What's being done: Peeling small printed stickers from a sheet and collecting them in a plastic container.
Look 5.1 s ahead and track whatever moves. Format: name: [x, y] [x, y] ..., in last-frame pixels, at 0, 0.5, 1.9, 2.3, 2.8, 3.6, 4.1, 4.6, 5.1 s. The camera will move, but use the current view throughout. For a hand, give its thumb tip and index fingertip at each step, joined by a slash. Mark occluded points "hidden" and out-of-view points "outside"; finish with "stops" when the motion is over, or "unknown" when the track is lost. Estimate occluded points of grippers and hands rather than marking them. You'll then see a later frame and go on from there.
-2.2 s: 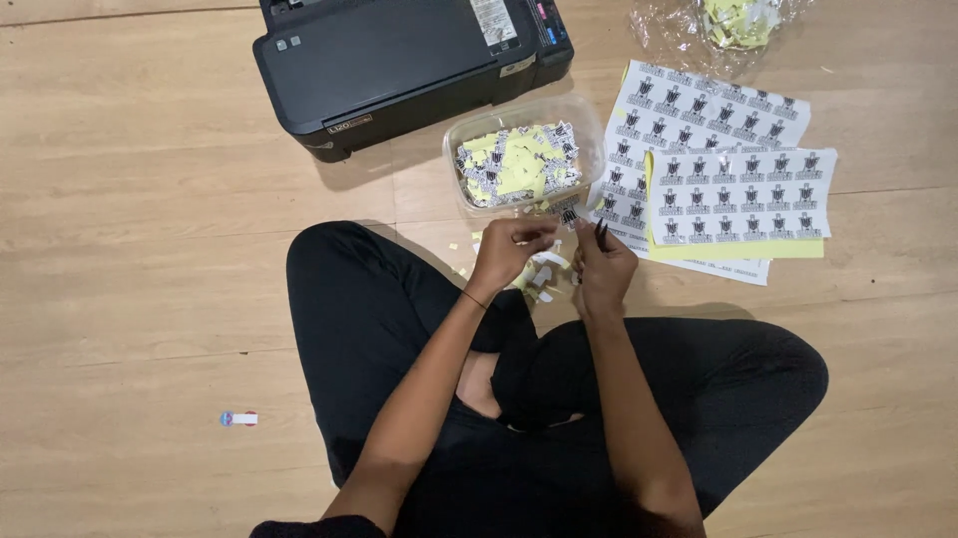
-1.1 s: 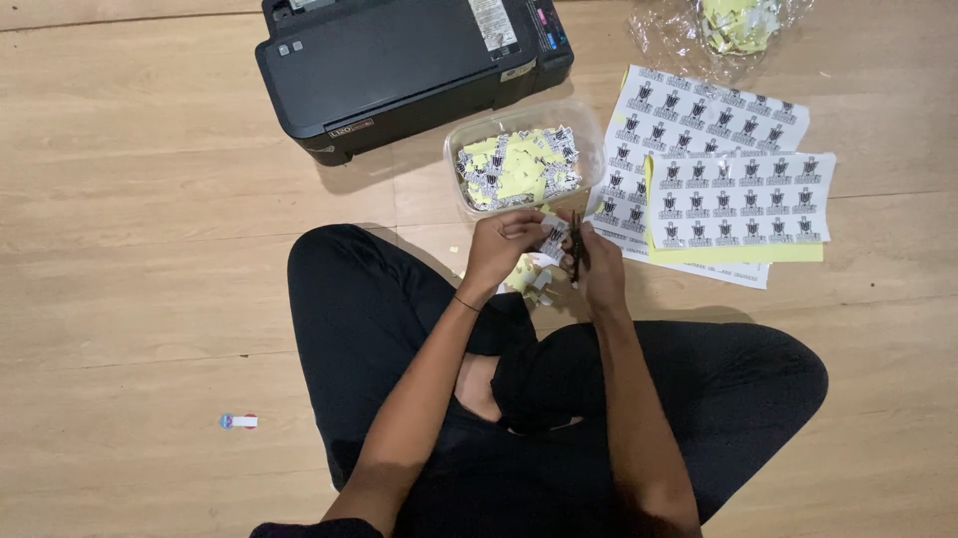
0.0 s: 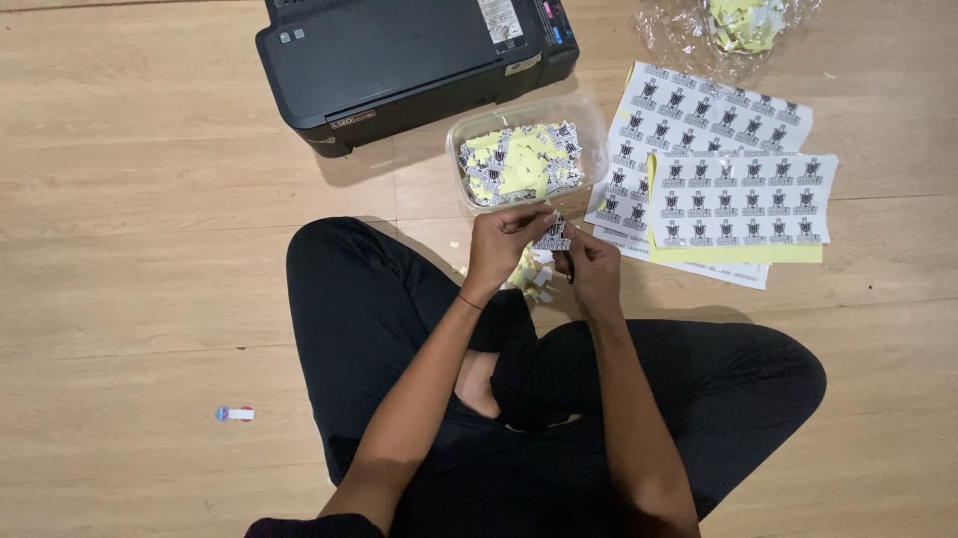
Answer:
small printed sticker: [552, 233] [552, 235] [557, 223] [541, 221] stops
small black scissors: [567, 254] [567, 254] [570, 235] [563, 243] [555, 244] stops
left hand: [553, 221]/[552, 205] [555, 223]/[552, 207] [557, 226]/[555, 214] [542, 215]/[540, 207] [543, 211]/[536, 202] [546, 215]/[544, 206] [547, 216]/[544, 207] [548, 216]/[546, 208] [544, 224]/[533, 197]
right hand: [571, 230]/[559, 222] [569, 231]/[559, 221] [551, 239]/[563, 219] [570, 226]/[551, 233] [558, 228]/[540, 238] [561, 228]/[547, 246] [564, 227]/[548, 245] [563, 228]/[548, 246] [553, 232]/[545, 230]

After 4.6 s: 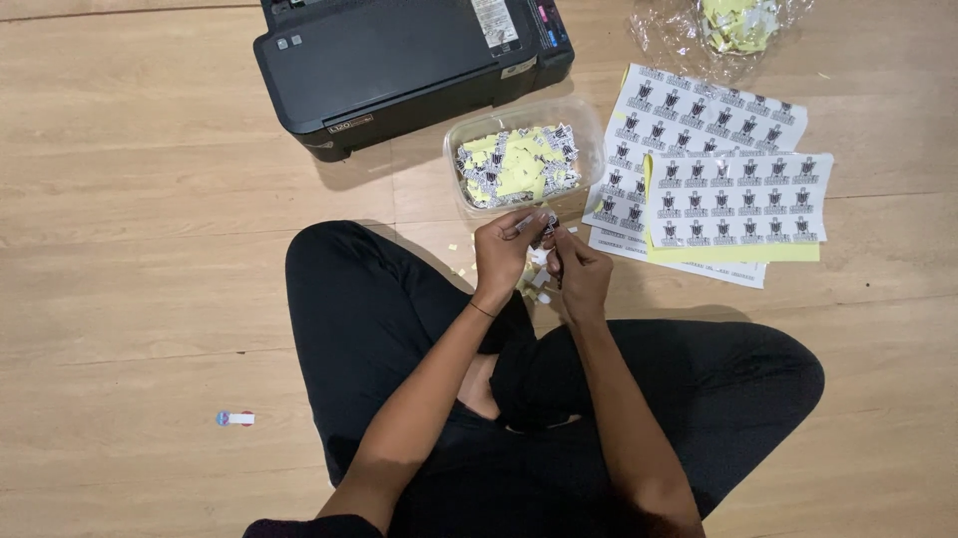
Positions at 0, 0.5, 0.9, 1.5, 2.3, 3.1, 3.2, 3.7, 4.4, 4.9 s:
small black scissors: [555, 245] [549, 243] [548, 238] [549, 240] [549, 239] [575, 234] [576, 235] [547, 246] stops
right hand: [562, 229]/[547, 247] [552, 233]/[544, 231] [555, 232]/[542, 251] [557, 232]/[546, 231] [556, 234]/[553, 225] [564, 233]/[576, 215] [564, 233]/[574, 215] [552, 238]/[542, 250] [547, 243]/[547, 231] [546, 243]/[548, 231]

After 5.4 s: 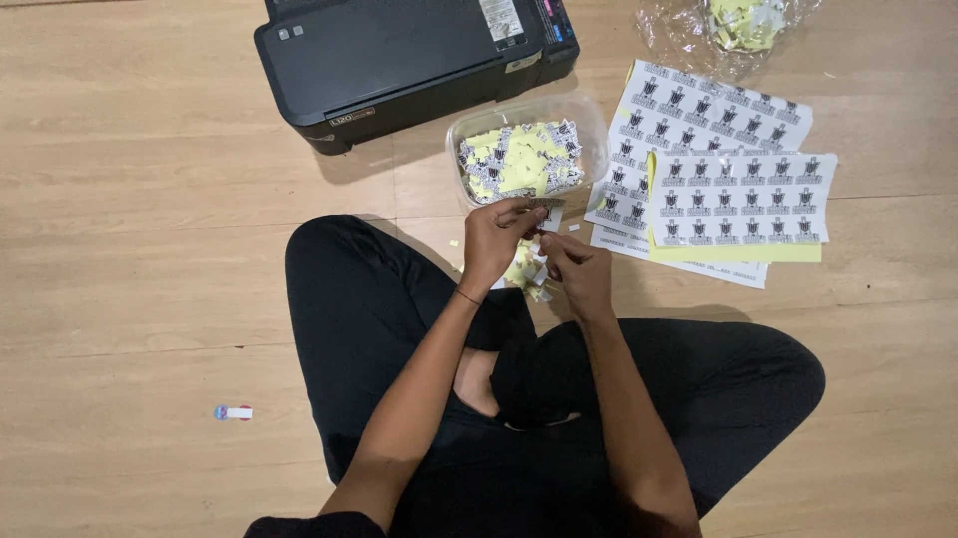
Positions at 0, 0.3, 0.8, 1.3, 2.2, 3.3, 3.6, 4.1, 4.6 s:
small black scissors: [543, 239] [545, 241] [572, 238] [556, 247] [560, 250] [560, 250] [560, 250] [558, 249] [554, 243]
right hand: [547, 243]/[548, 231] [546, 242]/[547, 234] [568, 231]/[571, 216] [560, 230]/[551, 226] [564, 235]/[559, 228] [564, 233]/[560, 225] [563, 233]/[559, 226] [563, 231]/[559, 223] [555, 233]/[555, 221]

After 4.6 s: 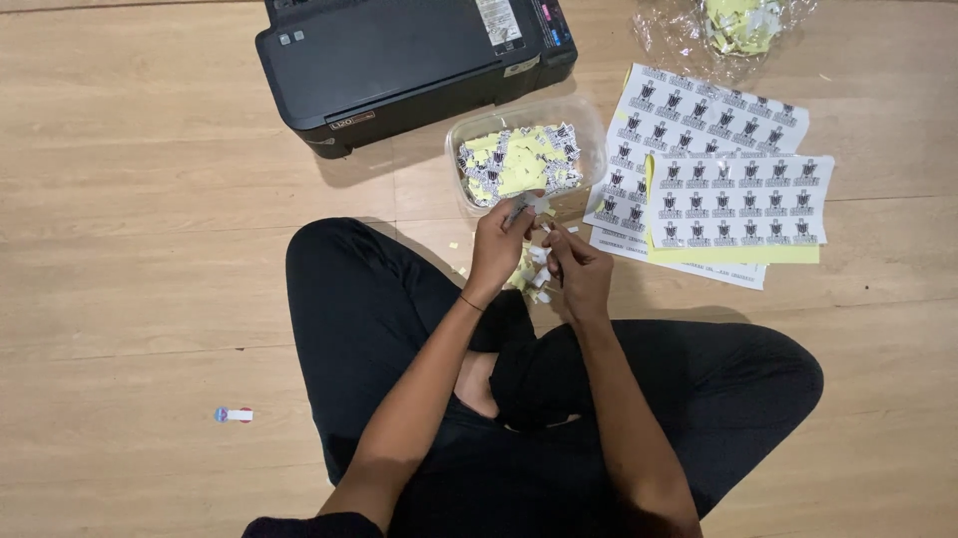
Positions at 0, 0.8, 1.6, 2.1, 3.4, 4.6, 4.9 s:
small printed sticker: [528, 206] [545, 204] [548, 206] stops
left hand: [532, 209]/[544, 209] [546, 217]/[540, 210] stops
right hand: [555, 233]/[555, 222] [560, 230]/[552, 225] [561, 231]/[560, 224] [562, 232]/[560, 225] [557, 227]/[546, 236] stops

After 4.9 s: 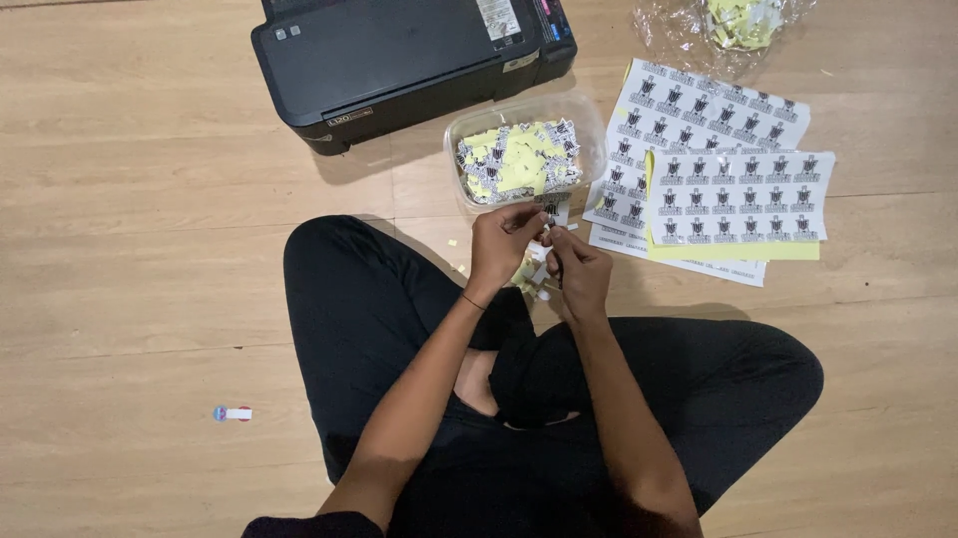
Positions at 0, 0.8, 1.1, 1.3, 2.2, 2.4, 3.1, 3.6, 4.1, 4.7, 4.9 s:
small black scissors: [551, 242] [552, 242] [558, 249] [584, 233] [549, 243] [549, 244] [551, 245] [551, 244] [551, 243] [552, 243] [582, 239]
right hand: [557, 224]/[546, 240] [557, 226]/[548, 232] [556, 234]/[560, 225] [565, 233]/[573, 222] [558, 232]/[543, 240] [555, 233]/[542, 244] [556, 232]/[542, 245] [556, 233]/[542, 244] [557, 233]/[547, 236] [554, 233]/[546, 241] [563, 232]/[581, 216]

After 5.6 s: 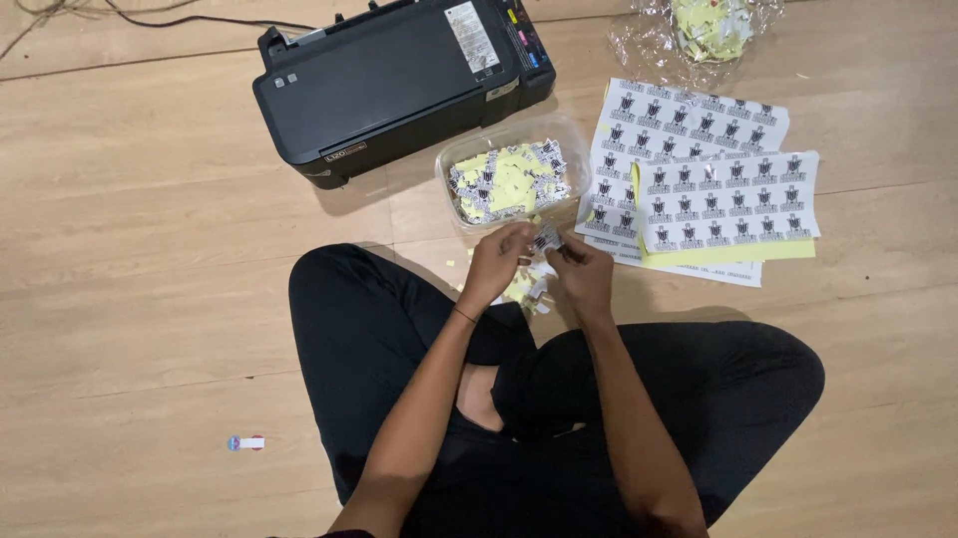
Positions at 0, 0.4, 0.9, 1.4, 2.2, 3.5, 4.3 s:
small printed sticker: [546, 238] [535, 239] [536, 233] [535, 234] [539, 236] [546, 235] [530, 217]
small black scissors: [564, 250] [565, 253] [553, 263] [551, 264] [552, 264] [574, 241] [537, 259]
left hand: [524, 239]/[533, 227] [539, 251]/[541, 218] [537, 232]/[528, 215] [538, 232]/[528, 217] [542, 233]/[531, 218] [542, 242]/[536, 234] [525, 228]/[521, 222]
right hand: [551, 248]/[564, 229] [563, 237]/[558, 228] [557, 241]/[546, 231] [553, 242]/[546, 230] [551, 241]/[549, 229] [556, 240]/[578, 221] [541, 246]/[529, 257]

